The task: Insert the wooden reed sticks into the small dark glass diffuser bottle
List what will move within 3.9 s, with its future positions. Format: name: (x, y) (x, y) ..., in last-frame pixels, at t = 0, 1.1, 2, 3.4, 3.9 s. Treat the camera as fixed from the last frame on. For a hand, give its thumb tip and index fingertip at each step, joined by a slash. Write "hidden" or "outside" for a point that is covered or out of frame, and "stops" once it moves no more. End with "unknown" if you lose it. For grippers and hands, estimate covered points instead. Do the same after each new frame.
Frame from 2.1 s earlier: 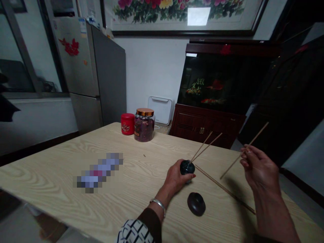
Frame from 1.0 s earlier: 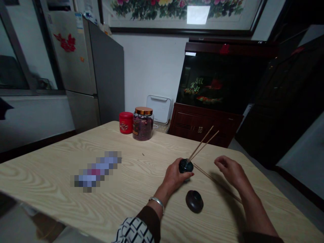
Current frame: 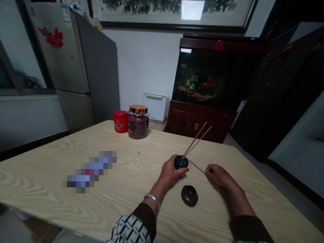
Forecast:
thin wooden reed stick: (207, 174) (201, 140) hidden hidden hidden
thin wooden reed stick: hidden hidden (207, 176) (199, 139) hidden
right hand: (208, 173)/(207, 175) (198, 144)/(199, 144) (209, 175)/(208, 175) (193, 146)/(193, 147) (210, 175)/(208, 176)

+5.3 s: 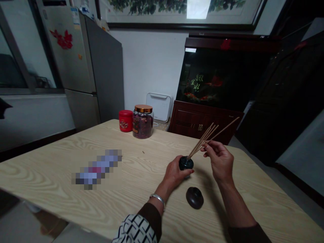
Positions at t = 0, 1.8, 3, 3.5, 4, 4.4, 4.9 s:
small dark glass diffuser bottle: (186, 165) (187, 152) (198, 157) (198, 157) (188, 154) (185, 163) (185, 166)
bunch of wooden reed sticks: hidden (200, 131) (212, 130) (212, 130) (202, 131) (200, 138) (214, 155)
left hand: (194, 171)/(187, 159) (179, 166)/(178, 156) (191, 170)/(185, 119) (188, 154)/(184, 143) (186, 166)/(179, 150) (190, 171)/(187, 159) (192, 174)/(185, 160)
right hand: (206, 145)/(206, 143) (188, 157)/(192, 152) (293, 174)/(267, 127) (219, 153)/(212, 147) (184, 153)/(187, 147) (187, 151)/(184, 152) (216, 156)/(219, 162)

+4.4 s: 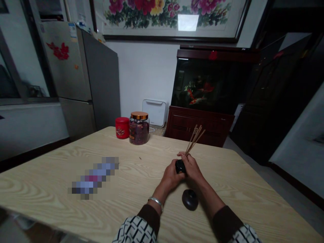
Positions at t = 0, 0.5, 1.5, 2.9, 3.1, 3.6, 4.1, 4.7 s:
round dark bottle cap: (190, 199) (190, 199) (190, 151) (184, 157) (183, 157) (182, 157) stops
bunch of wooden reed sticks: (193, 142) (207, 157) (211, 182) stops
right hand: (182, 155)/(179, 156) (209, 158)/(212, 164) (189, 155)/(191, 148) (183, 158)/(177, 151) (183, 160)/(179, 154) (175, 160)/(182, 154) (180, 160)/(181, 147) (181, 163)/(180, 146)

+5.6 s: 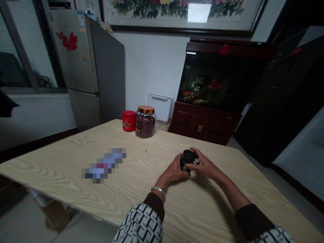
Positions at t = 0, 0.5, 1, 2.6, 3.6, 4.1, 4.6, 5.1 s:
round dark bottle cap: (189, 155) (190, 156) (191, 155) (191, 155) (188, 153) (201, 154) (193, 189) (192, 190)
left hand: (189, 175)/(186, 155) (169, 155)/(169, 152) (180, 165)/(178, 170) unknown
right hand: (186, 164)/(188, 149) (185, 166)/(188, 157) (205, 173)/(204, 179) (186, 152)/(195, 151) (184, 158)/(184, 141) (198, 158)/(203, 151) (194, 192)/(198, 177) (215, 177)/(214, 179)

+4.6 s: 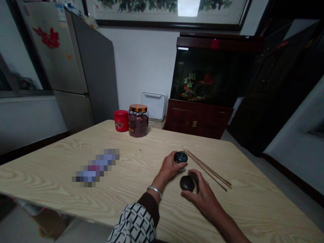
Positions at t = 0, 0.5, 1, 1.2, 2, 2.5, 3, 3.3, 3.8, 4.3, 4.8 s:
thin wooden reed stick: hidden (206, 167) (206, 146) (210, 134) (191, 135) stops
thin wooden reed stick: hidden hidden hidden hidden hidden (206, 166) (205, 166) (212, 151) (217, 137) (196, 137) (196, 137)
right hand: (188, 186)/(192, 172) (209, 170)/(208, 173) (209, 154)/(207, 153) (205, 140)/(204, 138) (190, 144)/(188, 146) (207, 164)/(206, 166) (206, 166)/(205, 166) (212, 153)/(211, 152) (208, 141)/(209, 141) (192, 145)/(191, 145) (203, 167)/(204, 167)

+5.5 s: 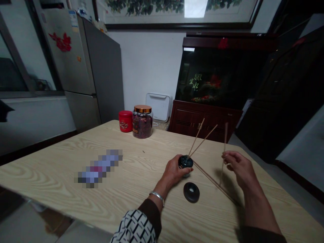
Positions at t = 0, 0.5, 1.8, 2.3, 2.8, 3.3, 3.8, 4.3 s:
thin wooden reed stick: (224, 155) (226, 142) (200, 139) (200, 139) (200, 139) hidden hidden hidden
thin wooden reed stick: hidden hidden (208, 175) (224, 146) (218, 140) (198, 143) hidden hidden
right hand: (223, 155)/(223, 156) (216, 145)/(217, 147) (211, 172)/(212, 175) (221, 147)/(223, 146) (210, 144)/(211, 142) (195, 149)/(194, 149) (210, 179)/(209, 178) (209, 179)/(207, 178)

